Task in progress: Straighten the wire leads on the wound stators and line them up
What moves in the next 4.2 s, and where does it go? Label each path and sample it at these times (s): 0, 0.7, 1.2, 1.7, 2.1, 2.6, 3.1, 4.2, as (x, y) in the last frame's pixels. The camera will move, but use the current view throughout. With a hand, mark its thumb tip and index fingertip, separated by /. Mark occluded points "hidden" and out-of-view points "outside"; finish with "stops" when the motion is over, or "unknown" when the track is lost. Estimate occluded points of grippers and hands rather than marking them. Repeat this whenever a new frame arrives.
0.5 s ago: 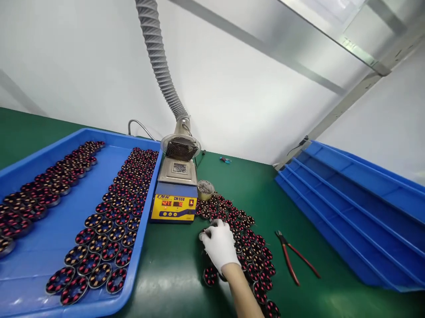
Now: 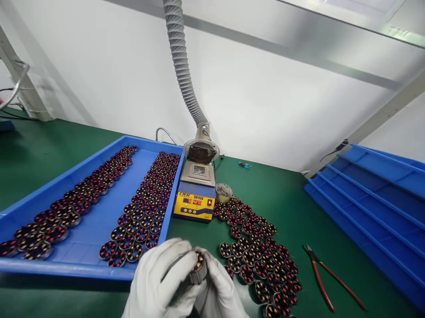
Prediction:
wound stator with copper coils: (197, 268) (193, 294) (188, 278) (188, 267) (186, 267) (184, 266) (178, 267) (188, 273)
left hand: (193, 274)/(194, 255) (190, 286)/(192, 273) (175, 278)/(181, 271) (185, 274)/(190, 256) (176, 257)/(187, 256) (186, 261)/(187, 248) (173, 257)/(178, 256) (181, 273)/(186, 267)
right hand: (210, 257)/(201, 246) (212, 266)/(208, 277) (212, 252)/(217, 261) (193, 264)/(185, 247) (194, 267)/(186, 247) (191, 259)/(179, 250) (186, 266)/(175, 249) (194, 261)/(181, 256)

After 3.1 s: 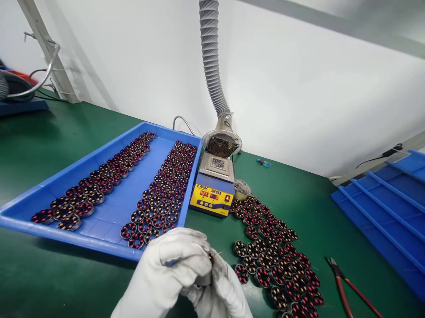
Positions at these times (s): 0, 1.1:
wound stator with copper coils: (206, 268) (213, 273)
left hand: (199, 255)/(207, 256) (206, 272)/(211, 267)
right hand: (215, 269)/(200, 245) (220, 262)/(204, 253)

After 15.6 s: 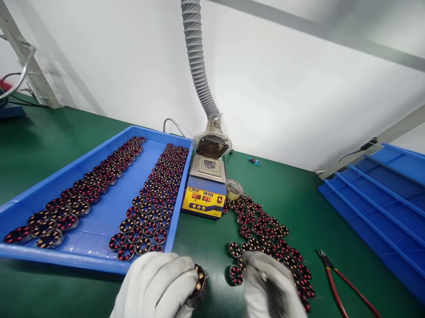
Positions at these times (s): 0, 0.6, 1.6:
left hand: (182, 284)/(192, 275) (185, 284)/(184, 285) (170, 268)/(174, 280)

